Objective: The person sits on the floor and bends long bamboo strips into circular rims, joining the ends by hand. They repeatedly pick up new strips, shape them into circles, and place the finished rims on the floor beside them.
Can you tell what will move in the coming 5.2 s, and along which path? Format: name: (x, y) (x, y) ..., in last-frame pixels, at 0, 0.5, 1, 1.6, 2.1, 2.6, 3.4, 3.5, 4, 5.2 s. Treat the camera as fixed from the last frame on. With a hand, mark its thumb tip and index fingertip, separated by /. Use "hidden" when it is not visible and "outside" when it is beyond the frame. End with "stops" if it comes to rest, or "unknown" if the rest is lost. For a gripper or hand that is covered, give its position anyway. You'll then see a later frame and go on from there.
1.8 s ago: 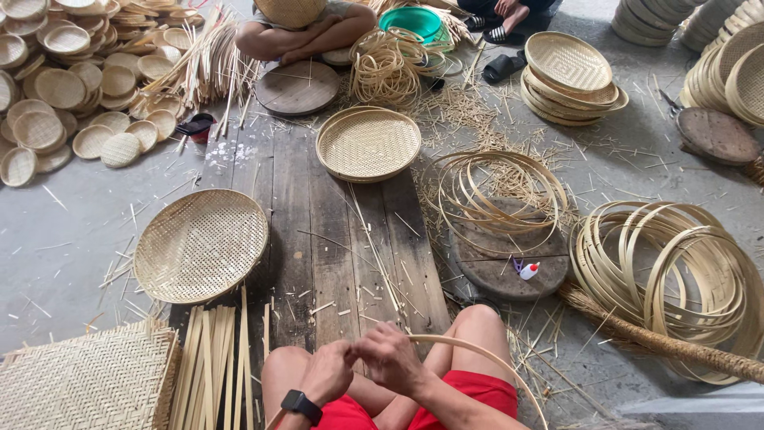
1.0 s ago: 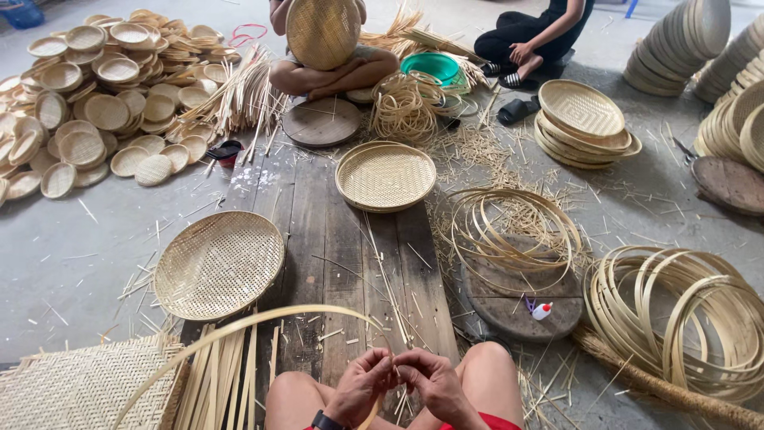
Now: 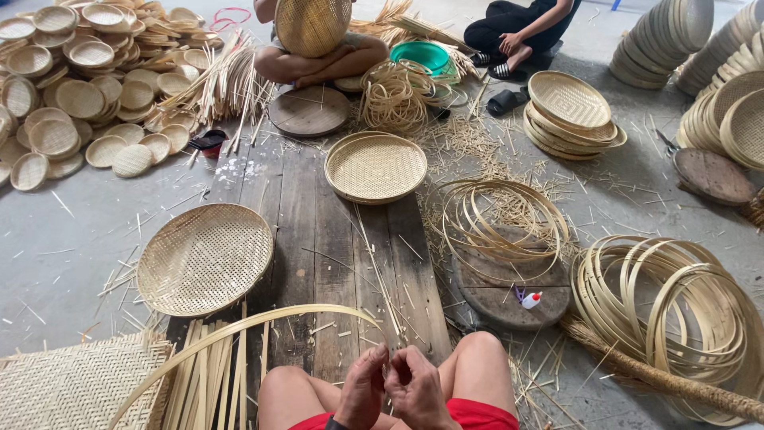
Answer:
curved bamboo rim: (239, 326) (242, 340) (277, 286) (296, 293) (384, 234) (478, 255) (418, 263) (423, 254) (442, 291) (472, 291)
left hand: (381, 337)/(387, 346) (387, 347)/(391, 361) (405, 372)/(425, 393) (431, 395)/(446, 416) (364, 359)/(358, 352) (357, 354)/(359, 363) (289, 346)/(308, 360) (287, 343)/(309, 355) (357, 336)/(375, 319) (336, 300)/(346, 335)
right hand: (391, 367)/(396, 364) (390, 377)/(396, 374) (410, 394)/(406, 389) (414, 412)/(419, 407) (377, 358)/(383, 357) (395, 331)/(401, 333) (520, 331)/(495, 330) (525, 320)/(502, 318) (494, 285)/(487, 276) (396, 321)/(408, 294)

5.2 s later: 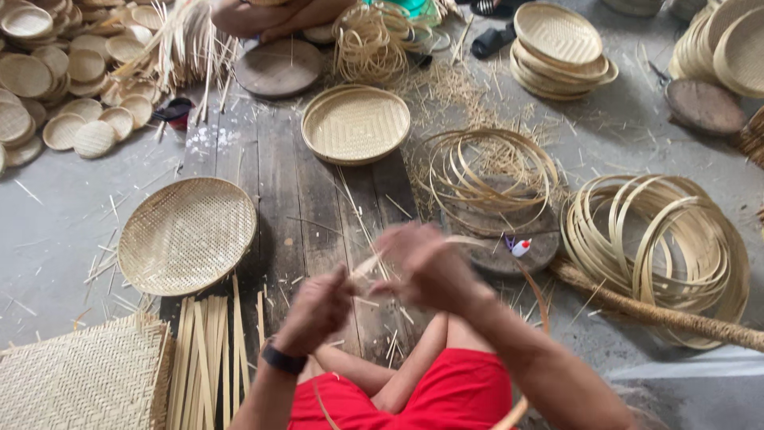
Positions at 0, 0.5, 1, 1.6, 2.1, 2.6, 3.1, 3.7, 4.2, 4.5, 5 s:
curved bamboo rim: (460, 242) (374, 279) (376, 306) (455, 191) stops
long flat bamboo strip: hidden hidden hidden hidden (190, 364) (229, 380) (305, 289) (311, 232) (306, 249) (299, 257) (304, 249)
narrow flat bamboo strip: hidden hidden hidden hidden hidden (217, 361) (201, 394) (237, 289) (228, 329) (215, 381) (241, 368)
long flat bamboo strip: hidden hidden hidden hidden hidden hidden hidden hidden hidden (183, 377) (151, 387)
left hand: (320, 263)/(335, 296) (247, 272)/(264, 283) (262, 277)/(280, 284) (279, 408)/(226, 403) (202, 426)/(208, 429) (237, 380)/(242, 379) outside (255, 368)/(262, 359) outside outside outside
right hand: (382, 279)/(393, 251) (483, 244)/(460, 242) (467, 264)/(459, 258) (492, 227)/(483, 230) (409, 277)/(413, 274) outside (390, 344)/(385, 339) (340, 324)/(338, 344) (343, 333)/(339, 337) (345, 338)/(341, 343) (350, 336)/(346, 342)

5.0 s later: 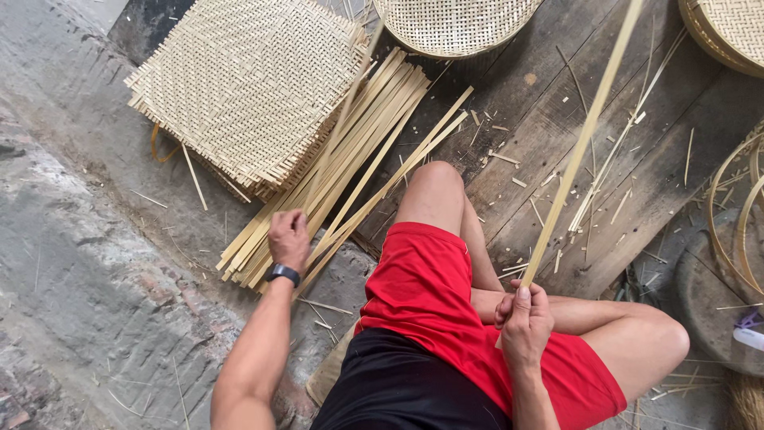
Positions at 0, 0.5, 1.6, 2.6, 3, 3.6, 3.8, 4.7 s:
long flat bamboo strip: (581, 149) (583, 152) (719, 234) (713, 319) (693, 304) (652, 229) (668, 202) (741, 250)
long flat bamboo strip: (337, 134) (295, 162) (484, 278) (507, 315) (452, 325) (426, 300) (488, 243) (335, 304)
thin bamboo binding strip: hidden hidden hidden (589, 260) (589, 260) (589, 260) (594, 242) (516, 322)
left hand: (310, 200)/(305, 196) (334, 219)/(340, 216) (344, 290)/(350, 285) (548, 315)/(550, 312) (541, 314)/(538, 322) (513, 267)/(514, 278) (503, 246)/(503, 256) (538, 270)/(539, 276)
right hand: (524, 278)/(512, 275) (528, 276)/(518, 273) (651, 285)/(630, 269) (610, 319)/(604, 308) (594, 307)/(590, 300) (631, 249)/(629, 250) (592, 242)/(608, 244) (560, 294)/(559, 285)

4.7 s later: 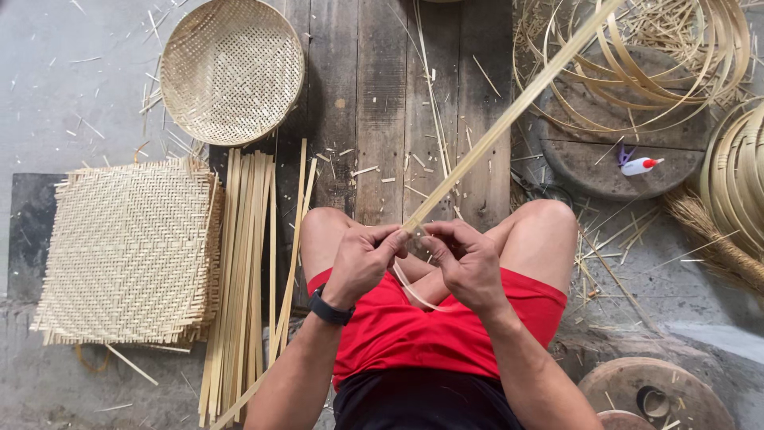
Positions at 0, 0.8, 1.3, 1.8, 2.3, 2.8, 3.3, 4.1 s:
long flat bamboo strip: (507, 119) (555, 135) (599, 179) (610, 161) (616, 231) (600, 147) (608, 213) (533, 144)
long flat bamboo strip: (265, 379) (266, 394) (297, 355) (288, 347) (263, 381) (263, 350) (248, 387) (400, 251)
thin bamboo binding strip: (411, 287) (426, 286) (413, 246) (400, 204) (461, 196) (374, 230) (447, 213) (418, 261)
left hand: (402, 234)/(412, 237) (413, 252)/(424, 253) (431, 275)/(441, 272) (422, 264)/(424, 269) (443, 296)/(445, 308) (402, 263)/(409, 254) (426, 291)/(430, 300) (396, 253)/(405, 262)
right hand: (427, 241)/(424, 234) (433, 258)/(431, 260) (421, 229)/(422, 228) (419, 240)/(422, 240) (422, 224)/(421, 234) (412, 270)/(406, 257) (396, 241)/(397, 245) (419, 266)/(425, 264)

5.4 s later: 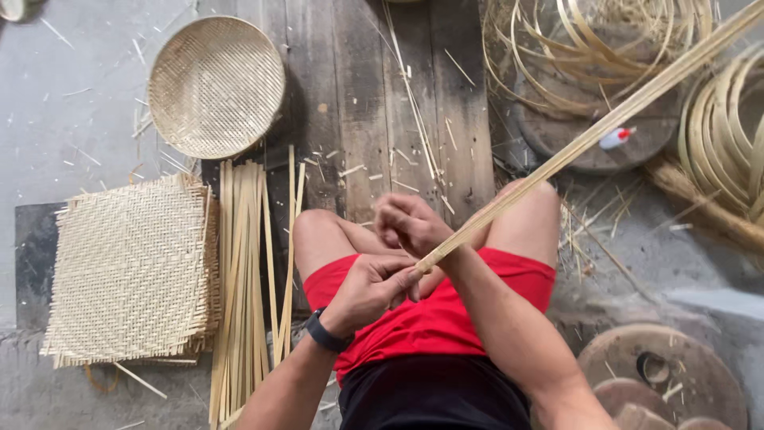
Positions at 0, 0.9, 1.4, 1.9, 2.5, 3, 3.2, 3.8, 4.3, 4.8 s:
long flat bamboo strip: (585, 141) (280, 41) (51, 308) (191, 284) (279, 298) (275, 297) (274, 293) (261, 262) (268, 248) (254, 284)
long flat bamboo strip: (412, 275) (46, 390) (359, 86) (529, 135) (541, 93) (547, 89) (540, 83) (577, 139) (569, 128) (518, 114)
thin bamboo binding strip: hidden hidden (259, 77) (416, 66) (346, 173) (331, 157) (338, 169) (446, 292) (441, 272) (414, 162)
left hand: (413, 271)/(424, 279) (232, 132)/(232, 130) (218, 194)/(237, 184) (380, 241)/(377, 236) (398, 217)/(400, 211) (405, 201)/(389, 221) (402, 202)/(386, 224) (414, 211)/(413, 202) (411, 194)/(412, 187) (401, 205)/(409, 184)
right hand: (387, 216)/(386, 230) (382, 234)/(370, 238) (336, 232)/(333, 210) (370, 193)/(377, 192) (414, 215)/(411, 213) (410, 217)/(411, 214) (404, 225)/(402, 224) (427, 210)/(429, 234) (430, 259)/(443, 280) (411, 150)/(414, 154)

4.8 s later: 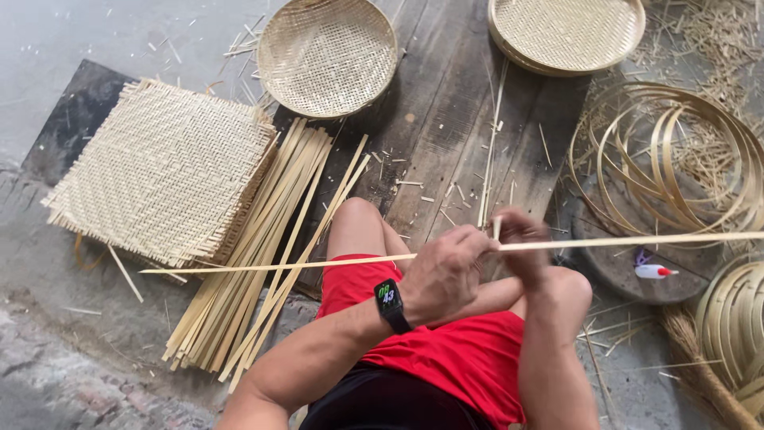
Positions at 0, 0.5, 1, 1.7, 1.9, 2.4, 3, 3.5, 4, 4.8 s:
long flat bamboo strip: (310, 265) (310, 262) (239, 233) (305, 244) (275, 220) (391, 271) (404, 272) (404, 275) (387, 275) (538, 303)
long flat bamboo strip: (627, 241) (591, 177) (583, 276) (605, 333) (632, 327) (496, 301) (495, 300) (495, 300) (481, 300) (538, 303)
thin bamboo binding strip: (497, 227) (467, 226) hidden hidden hidden (512, 306) (520, 310) (512, 317) (489, 334) (476, 300)
left hand: (475, 261)/(492, 247) (451, 226)/(451, 224) (424, 250)/(427, 250) (171, 196)/(188, 188) (82, 140)/(113, 128) (470, 208)/(462, 220) (486, 250)/(472, 255) (492, 265)/(480, 279) (467, 282)/(444, 296) (443, 309)/(451, 322)
right hand: (492, 213)/(492, 217) (548, 218)/(542, 216) outside/(761, 298) outside outside (536, 260)/(505, 236) (533, 274)/(507, 254) (534, 286)/(497, 264) (512, 300)/(491, 275) (648, 309)/(608, 274)

